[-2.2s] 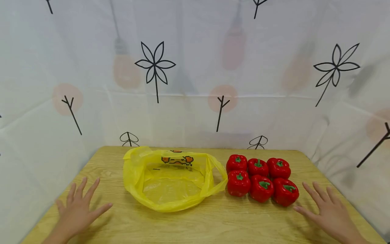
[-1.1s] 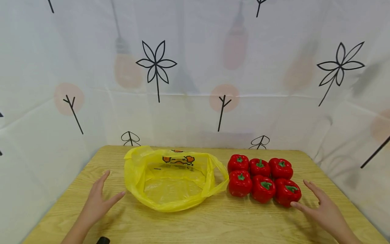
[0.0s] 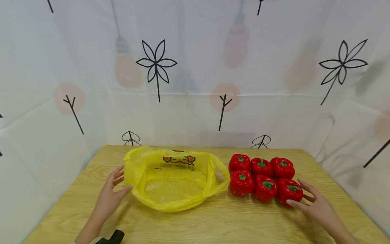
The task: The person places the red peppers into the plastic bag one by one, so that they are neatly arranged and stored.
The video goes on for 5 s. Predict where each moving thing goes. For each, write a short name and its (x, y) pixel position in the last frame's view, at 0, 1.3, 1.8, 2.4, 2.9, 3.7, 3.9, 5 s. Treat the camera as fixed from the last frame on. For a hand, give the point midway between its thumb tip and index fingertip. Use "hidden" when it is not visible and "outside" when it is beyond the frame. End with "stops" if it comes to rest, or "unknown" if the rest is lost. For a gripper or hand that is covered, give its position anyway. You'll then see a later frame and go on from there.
red bell pepper: (289, 192) (289, 192) (290, 192) (293, 188) (293, 185) (284, 183) (281, 182) (264, 180)
right hand: (300, 190) (297, 189) (298, 189) (303, 184) (303, 181) (294, 180) (291, 180) (272, 177)

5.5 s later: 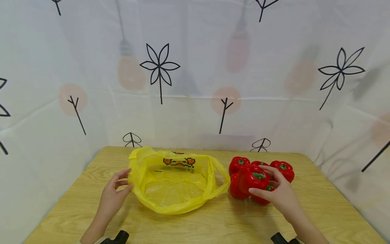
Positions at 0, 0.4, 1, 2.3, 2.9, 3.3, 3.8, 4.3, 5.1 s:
red bell pepper: (254, 180) (245, 178) (233, 176) (207, 174) (196, 174) (189, 172) (179, 169) (169, 165) (162, 168)
right hand: (261, 176) (253, 175) (239, 173) (213, 172) (202, 172) (195, 171) (183, 167) (173, 163) (165, 166)

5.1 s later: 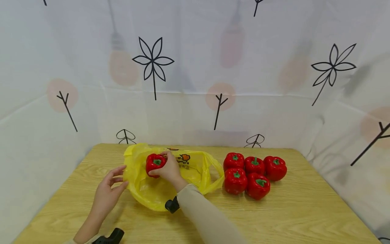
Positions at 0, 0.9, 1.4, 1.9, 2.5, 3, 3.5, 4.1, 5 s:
right hand: (159, 163) (160, 167) (164, 167) (166, 168) (172, 173) (182, 174) (191, 174) (206, 174) (227, 176)

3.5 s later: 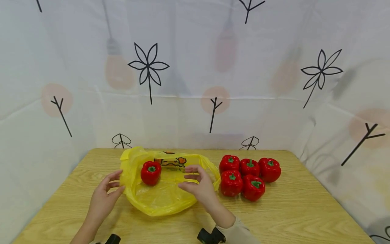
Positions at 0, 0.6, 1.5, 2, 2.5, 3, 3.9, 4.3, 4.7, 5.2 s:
right hand: (187, 177) (202, 177) (223, 177) (237, 180) (252, 181) (263, 183) (264, 182) (262, 184) stops

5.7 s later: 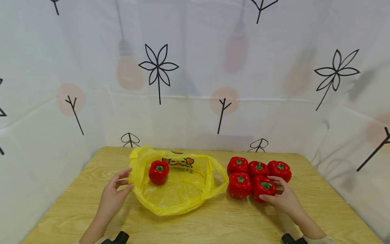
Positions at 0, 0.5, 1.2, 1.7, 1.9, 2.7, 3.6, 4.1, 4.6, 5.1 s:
red bell pepper: (264, 189) (268, 187) (268, 181) (266, 177) (264, 176) (254, 173) (241, 167) (233, 168) (222, 170) (211, 170)
right hand: (270, 187) (275, 183) (277, 178) (274, 174) (271, 173) (261, 169) (248, 164) (239, 164) (227, 167) (215, 167)

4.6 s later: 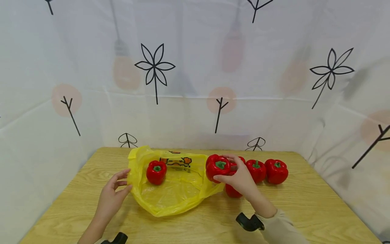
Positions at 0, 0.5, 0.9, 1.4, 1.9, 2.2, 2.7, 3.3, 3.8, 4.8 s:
red bell pepper: (218, 169) (207, 169) (200, 169) (192, 169) (184, 166) (179, 167) (176, 168) (175, 172) stops
right hand: (224, 166) (213, 166) (205, 166) (197, 166) (189, 164) (183, 164) (180, 165) (179, 170) (182, 168) (189, 171)

